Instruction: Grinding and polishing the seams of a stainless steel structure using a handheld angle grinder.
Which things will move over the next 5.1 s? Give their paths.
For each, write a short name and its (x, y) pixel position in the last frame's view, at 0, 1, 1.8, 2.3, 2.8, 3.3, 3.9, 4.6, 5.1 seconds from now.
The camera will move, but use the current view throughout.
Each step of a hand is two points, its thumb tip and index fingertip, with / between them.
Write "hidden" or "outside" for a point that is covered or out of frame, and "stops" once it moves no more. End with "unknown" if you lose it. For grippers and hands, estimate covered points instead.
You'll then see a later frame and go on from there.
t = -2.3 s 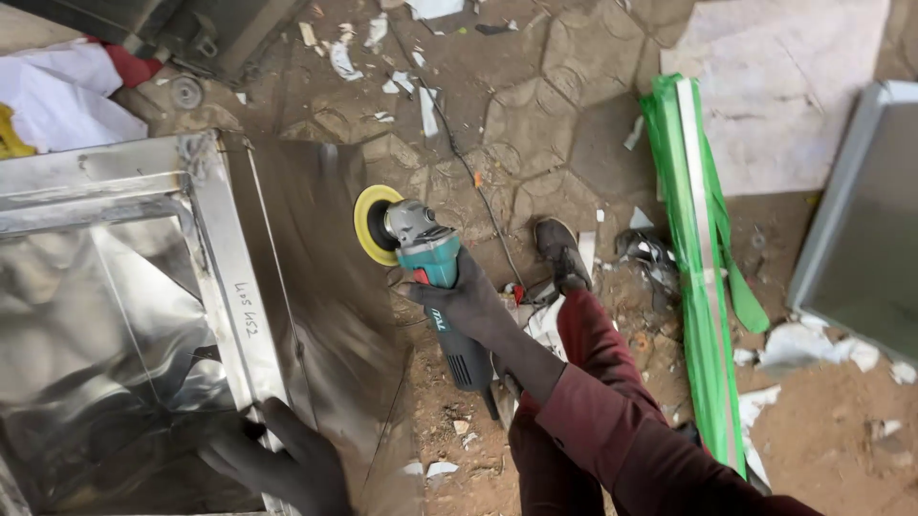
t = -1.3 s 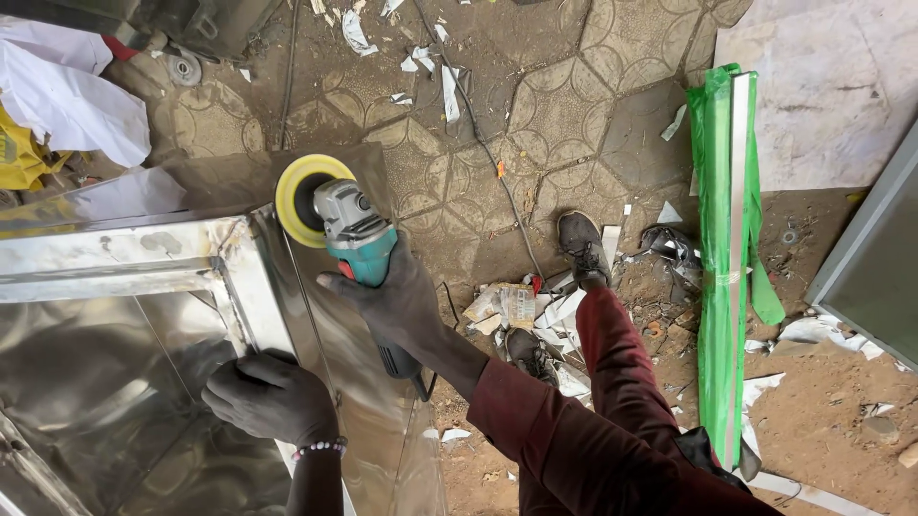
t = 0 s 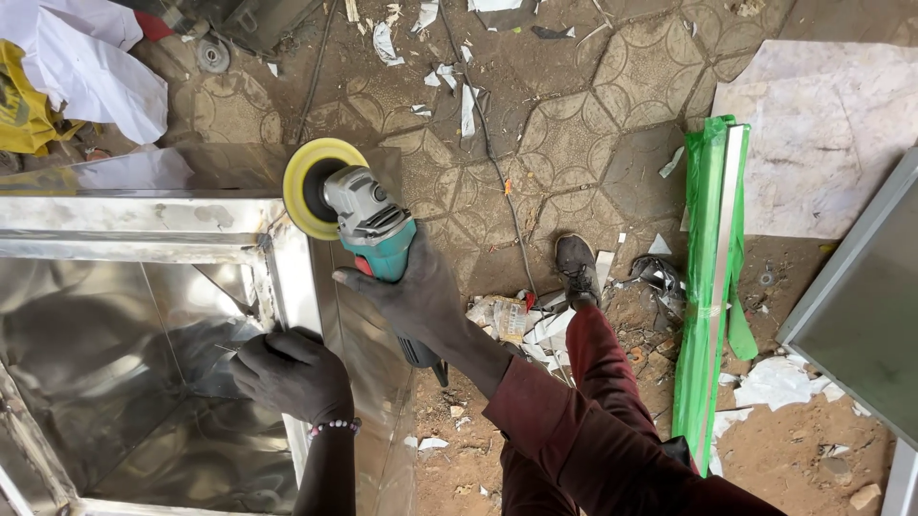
teal angle grinder with yellow disc and power cord: (383, 251) (513, 248) (368, 63) outside outside outside outside outside outside
left hand: (272, 336)/(269, 343) (275, 342)/(275, 346) (298, 335)/(297, 344) (291, 271)/(281, 276) (288, 193)/(279, 200) (244, 221)/(249, 226) (92, 286)/(112, 285) unknown
right hand: (339, 277)/(389, 240) (482, 281)/(512, 233) (322, 101)/(352, 64) outside outside outside outside outside outside

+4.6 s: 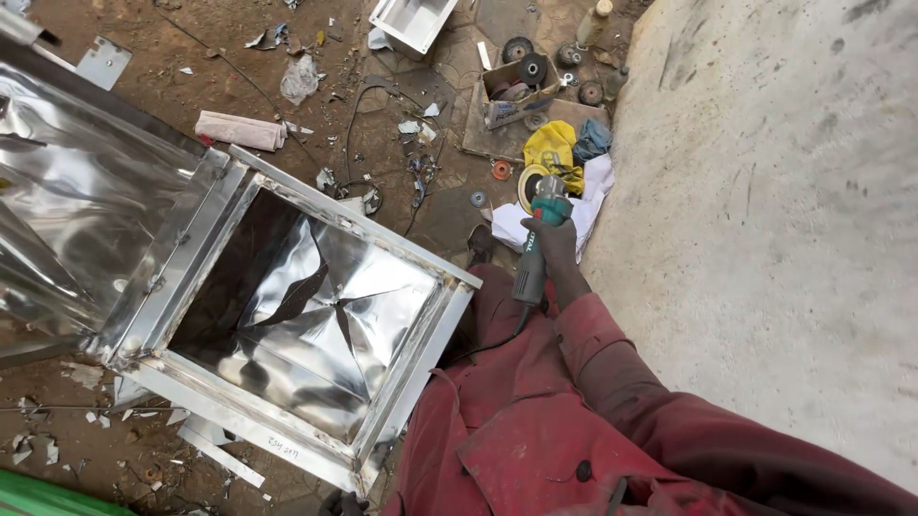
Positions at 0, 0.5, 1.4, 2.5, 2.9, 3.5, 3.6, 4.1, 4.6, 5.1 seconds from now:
teal angle grinder with yellow disc and power cord: (546, 219) (537, 164) (486, 134) (486, 132) (488, 75) (468, 107) (461, 116) (423, 210) (391, 101) outside
right hand: (516, 220)/(545, 221) (517, 171)/(530, 169) (475, 146)/(482, 136) (469, 144)/(477, 143) (479, 85)/(484, 85) (460, 123)/(463, 125) (459, 131)/(462, 137) (441, 217)/(426, 222) (397, 112)/(387, 120) outside

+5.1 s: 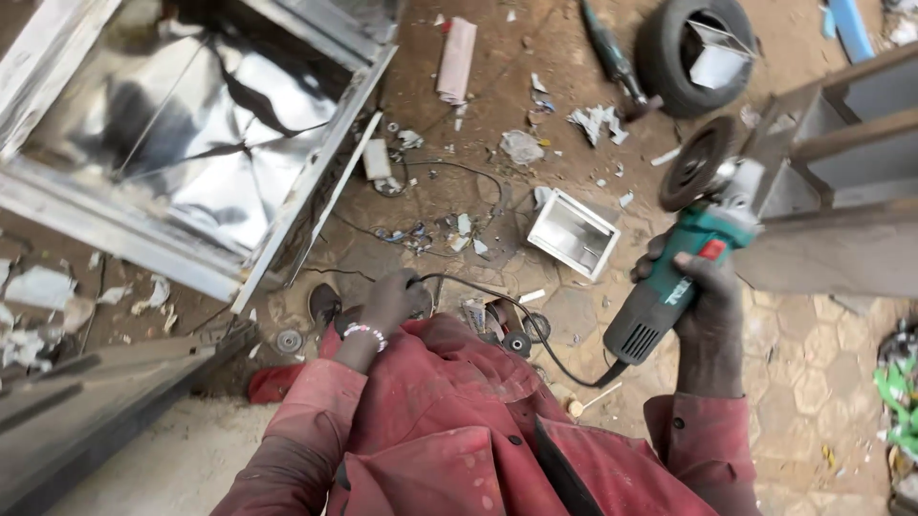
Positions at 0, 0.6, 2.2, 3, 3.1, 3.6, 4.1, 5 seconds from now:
teal angle grinder with yellow disc and power cord: (694, 251) (642, 267) hidden (737, 68) (725, 72) (646, 127) (596, 136) (554, 153)
left hand: (420, 287)/(420, 284) (654, 239)/(658, 236) (683, 148)/(668, 164) (488, 161)/(480, 157) (464, 160)/(456, 159) (414, 202)/(410, 208) (384, 221)/(383, 229) (383, 245)/(382, 251)
right hand: (673, 261)/(668, 234) (631, 277)/(625, 255) unknown

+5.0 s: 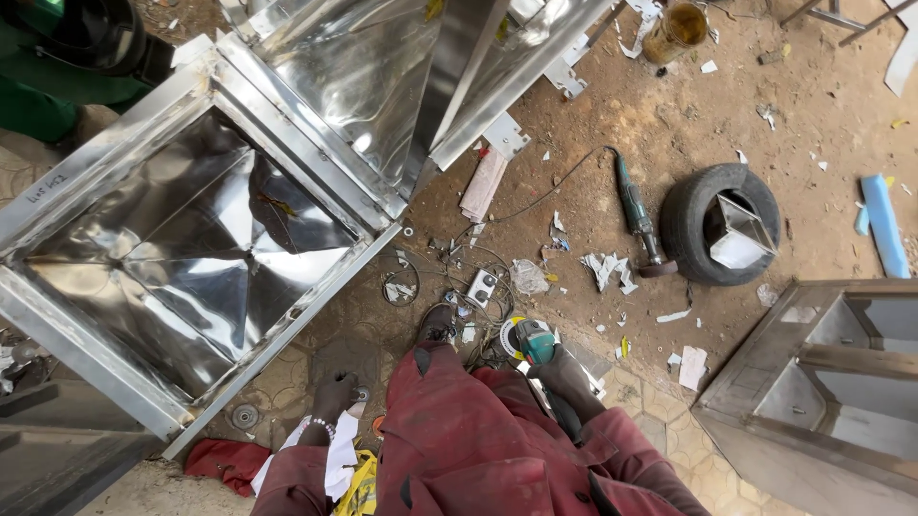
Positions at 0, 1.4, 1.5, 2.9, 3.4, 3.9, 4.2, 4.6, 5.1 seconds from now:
teal angle grinder with yellow disc and power cord: (539, 350) (535, 360) (535, 361) (529, 358) (534, 356) (550, 353) (580, 346) (643, 333) (688, 342)
left hand: (357, 377)/(355, 378) (354, 371)/(356, 374) (355, 370)/(356, 374) (355, 375)/(347, 372) (358, 368)/(354, 368) (366, 357)/(368, 363) (400, 363)/(402, 365) (471, 345)/(471, 346) (554, 252)/(548, 256)
right hand: (523, 378)/(548, 356) (514, 378)/(547, 372) (514, 378)/(548, 372) (518, 386)/(542, 364) (522, 379)/(545, 364) (531, 369)/(561, 364) (566, 362)/(588, 357) (630, 349)/(639, 344) (673, 341)/(674, 349)

